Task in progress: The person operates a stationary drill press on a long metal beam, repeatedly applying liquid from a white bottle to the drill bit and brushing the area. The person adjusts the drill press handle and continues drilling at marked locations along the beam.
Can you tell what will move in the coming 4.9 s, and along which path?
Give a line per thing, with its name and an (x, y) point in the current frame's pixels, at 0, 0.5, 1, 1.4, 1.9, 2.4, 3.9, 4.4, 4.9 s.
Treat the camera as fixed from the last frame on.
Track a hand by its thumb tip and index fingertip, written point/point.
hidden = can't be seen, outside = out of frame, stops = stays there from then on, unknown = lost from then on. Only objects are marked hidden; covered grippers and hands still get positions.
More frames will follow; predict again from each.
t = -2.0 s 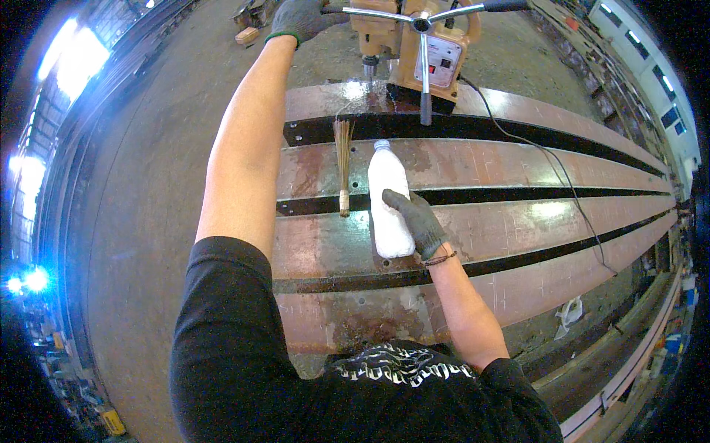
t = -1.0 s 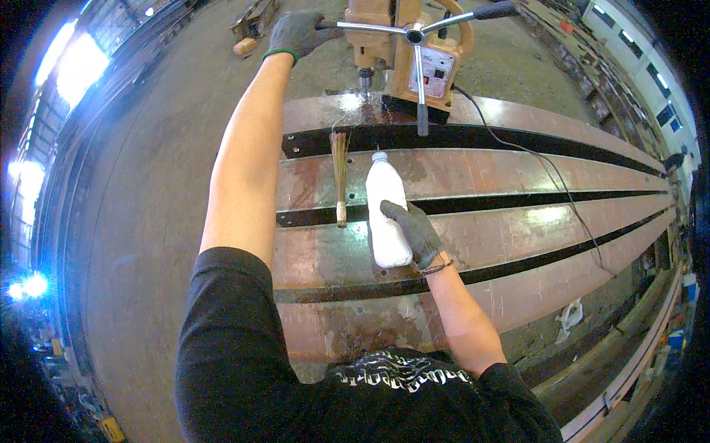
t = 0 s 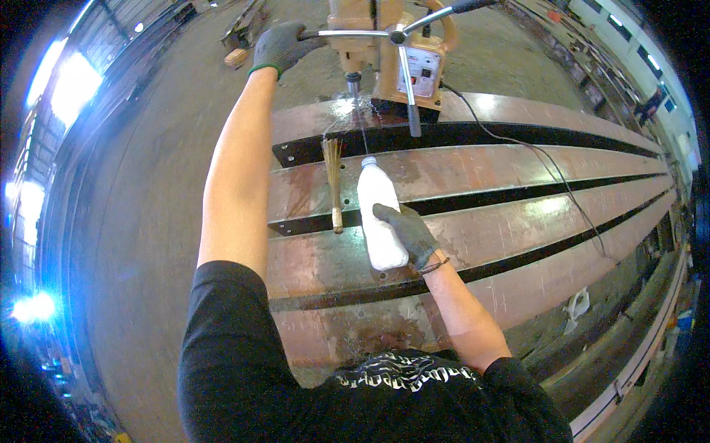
white plastic bottle: (380, 216) (364, 213) (363, 215) (364, 213) (359, 214) (369, 216) (368, 217) (376, 216) (377, 216)
yellow magnetic drill press with feed handle: (396, 51) (383, 38) (381, 41) (383, 41) (379, 39) (393, 47) (389, 45) (395, 47) (395, 44)
left hand: (324, 41)/(301, 40) (309, 41)/(290, 40) (306, 42)/(288, 43) (307, 43)/(290, 43) (306, 43)/(291, 42) (316, 45)/(294, 45) (319, 50)/(299, 49) stops
right hand: (375, 209)/(373, 215) (363, 205)/(365, 209) (364, 205)/(363, 208) (365, 205)/(365, 206) (359, 206)/(362, 208) (363, 210)/(364, 217) (364, 210)/(366, 218) (370, 210)/(373, 217) (372, 211)/(373, 216)

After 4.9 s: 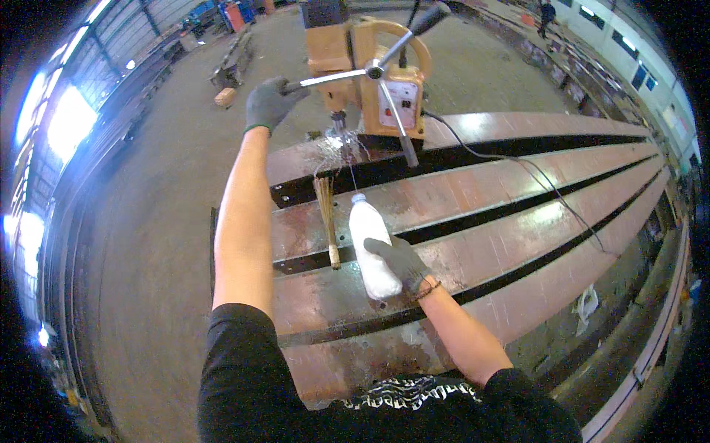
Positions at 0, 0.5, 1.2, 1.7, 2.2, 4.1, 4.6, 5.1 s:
white plastic bottle: (374, 248) (374, 247) (395, 249) (409, 276) (407, 266) stops
yellow magnetic drill press with feed handle: (374, 78) (374, 78) (367, 79) (375, 57) (407, 89) hidden hidden (410, 115)
left hand: (307, 91)/(285, 94) (309, 90)/(290, 92) (291, 72)/(274, 66) (487, 94)/(473, 74) (485, 80)/(462, 66) unknown
right hand: (366, 244)/(370, 248) (370, 241)/(369, 245) (389, 260)/(394, 235) (400, 295)/(401, 257) (422, 190)/(421, 179) (401, 108)/(408, 105) (386, 111)/(396, 109) (425, 94)/(425, 89)

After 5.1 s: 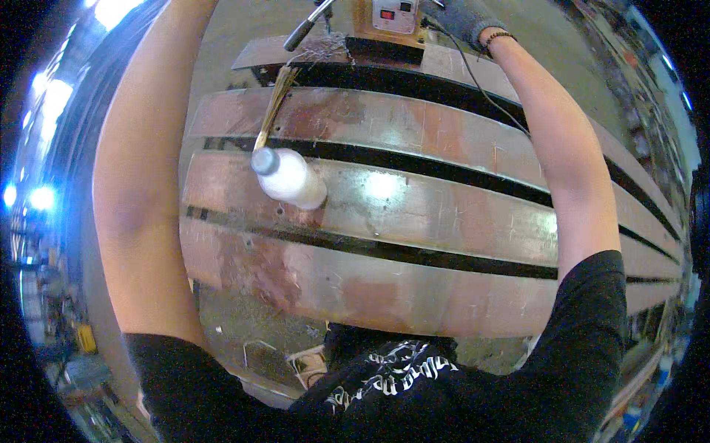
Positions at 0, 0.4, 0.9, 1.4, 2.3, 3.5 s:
yellow magnetic drill press with feed handle: (383, 20) (399, 1) (390, 7) (420, 9) (446, 17) (494, 36)
right hand: (423, 8)/(431, 6) (437, 6)/(440, 3) (399, 2)/(412, 2) (472, 15)/(483, 15) (520, 19)/(527, 17) (562, 61)/(571, 63)

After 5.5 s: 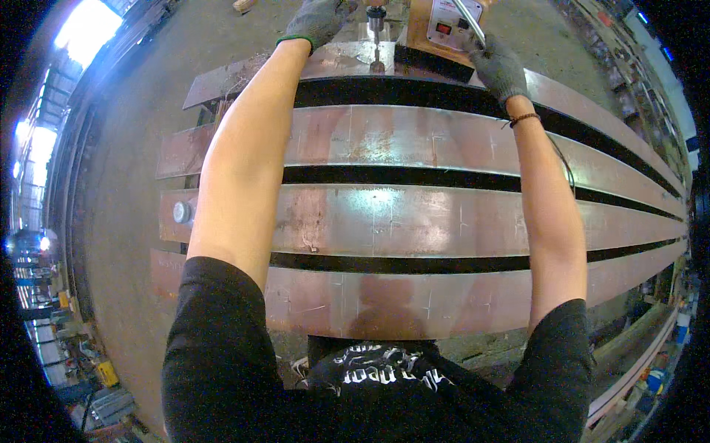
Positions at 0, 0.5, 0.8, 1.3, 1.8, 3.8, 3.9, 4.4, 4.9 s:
straw hand brush: (224, 107) (224, 107) (217, 124) (344, 33) (300, 43) (351, 126) stops
yellow magnetic drill press with feed handle: (435, 24) (442, 14) (443, 26) (441, 24) (445, 26) (461, 44) (456, 41) (453, 28) (457, 21)
left hand: (352, 4)/(340, 1) (211, 89)/(201, 87) (202, 166)/(197, 162) (341, 55)/(339, 52) (325, 56)/(311, 54) unknown
right hand: (474, 35)/(488, 39) (419, 47)/(423, 32) (409, 37)/(411, 42) (418, 31)/(413, 38) (420, 31)/(416, 39) (513, 12)/(522, 15) (504, 17)/(514, 15) (510, 28)/(514, 24) (515, 9)/(527, 12)

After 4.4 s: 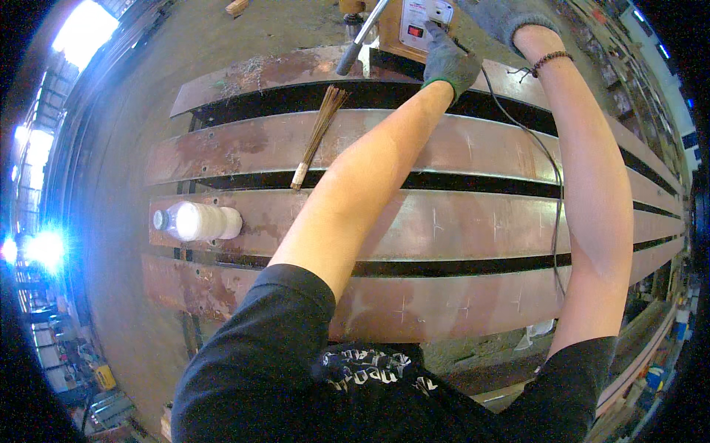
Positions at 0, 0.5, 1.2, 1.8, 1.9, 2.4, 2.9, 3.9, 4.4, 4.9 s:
white plastic bottle: (200, 221) (200, 221) (200, 221) (200, 221) (200, 221) (200, 221) (200, 221) (200, 221) (200, 221) (181, 234)
straw hand brush: (317, 137) (317, 137) (317, 137) (317, 137) (317, 137) (317, 137) (317, 137) (312, 127) (311, 162) (349, 200)
yellow magnetic drill press with feed handle: (410, 24) (409, 16) (393, 9) (391, 12) (389, 13) (397, 12) (392, 5) (387, 6) (389, 5) (391, 1)
left hand: (474, 57)/(430, 21) outside outside outside outside outside outside outside outside outside
right hand: (465, 16)/(472, 11) outside outside outside outside/(493, 1) (351, 45)/(368, 44) (477, 34)/(496, 34) (313, 168)/(324, 131) (289, 228)/(299, 167) (207, 252)/(207, 207)

